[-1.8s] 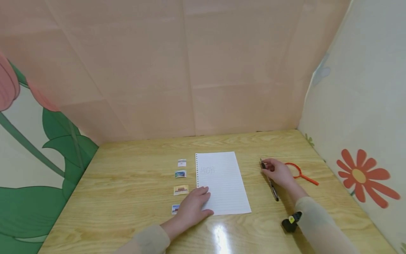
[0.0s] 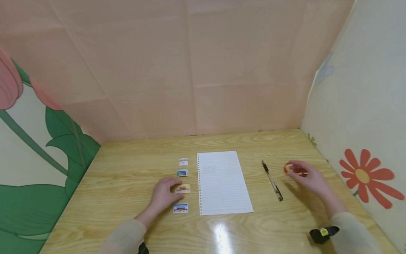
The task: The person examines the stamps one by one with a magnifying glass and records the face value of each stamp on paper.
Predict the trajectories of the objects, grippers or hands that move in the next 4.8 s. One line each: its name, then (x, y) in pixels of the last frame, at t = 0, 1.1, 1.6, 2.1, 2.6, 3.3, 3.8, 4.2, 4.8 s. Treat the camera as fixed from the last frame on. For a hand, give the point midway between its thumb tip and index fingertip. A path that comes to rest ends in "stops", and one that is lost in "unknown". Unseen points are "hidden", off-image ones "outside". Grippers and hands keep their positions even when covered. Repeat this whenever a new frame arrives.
red magnifying glass: (298, 173) (298, 173) (299, 173) (299, 173) (289, 169) (234, 175) (208, 181) (195, 186) (192, 186)
right hand: (297, 167) (314, 176) (312, 176) (312, 177) (302, 174) (247, 176) (220, 181) (208, 185) (205, 185)

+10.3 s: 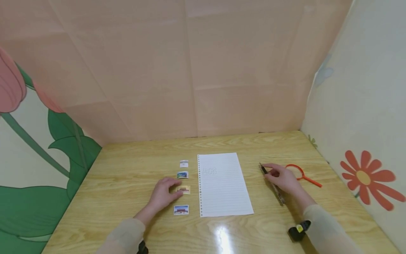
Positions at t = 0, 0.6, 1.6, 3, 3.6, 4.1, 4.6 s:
black pen with clear barrel: (271, 184) (262, 178) (252, 164) (240, 165) stops
left hand: (190, 188) (218, 193) (229, 199) unknown
right hand: (271, 171) (263, 168) (244, 163) (236, 171) (239, 170) stops

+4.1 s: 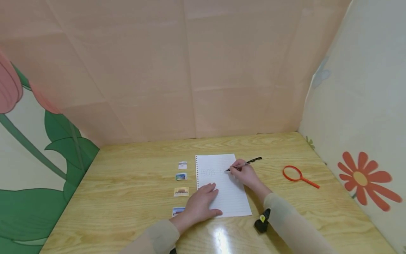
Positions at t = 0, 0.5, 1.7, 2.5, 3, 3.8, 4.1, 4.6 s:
black pen with clear barrel: (243, 164) (241, 165) (243, 164) (246, 165) (248, 163) (250, 163) stops
right hand: (238, 169) (238, 169) (240, 168) (243, 170) (245, 168) (247, 167) stops

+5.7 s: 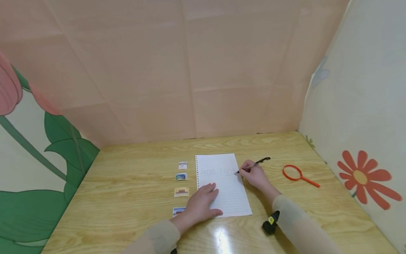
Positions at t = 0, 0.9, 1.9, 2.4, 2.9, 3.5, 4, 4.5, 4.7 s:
black pen with clear barrel: (252, 166) (257, 165) (266, 175) (265, 177) (267, 179) (269, 182) stops
right hand: (250, 171) (250, 167) (258, 168) (265, 164) (267, 165) (270, 169) (269, 170) (271, 171) (273, 170)

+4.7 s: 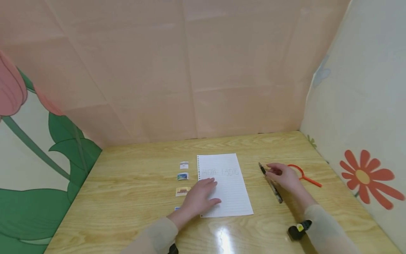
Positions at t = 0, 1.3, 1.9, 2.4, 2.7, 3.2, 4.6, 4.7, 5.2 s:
red magnifying glass: (301, 176) (301, 176) (301, 176) (300, 175) (300, 175) (297, 174) (215, 173) (211, 174) (196, 174)
left hand: (226, 191) (189, 175) stops
right hand: (275, 170) (311, 172) (312, 177) (312, 178) (312, 179) (310, 177) (228, 174) (224, 174) (209, 175)

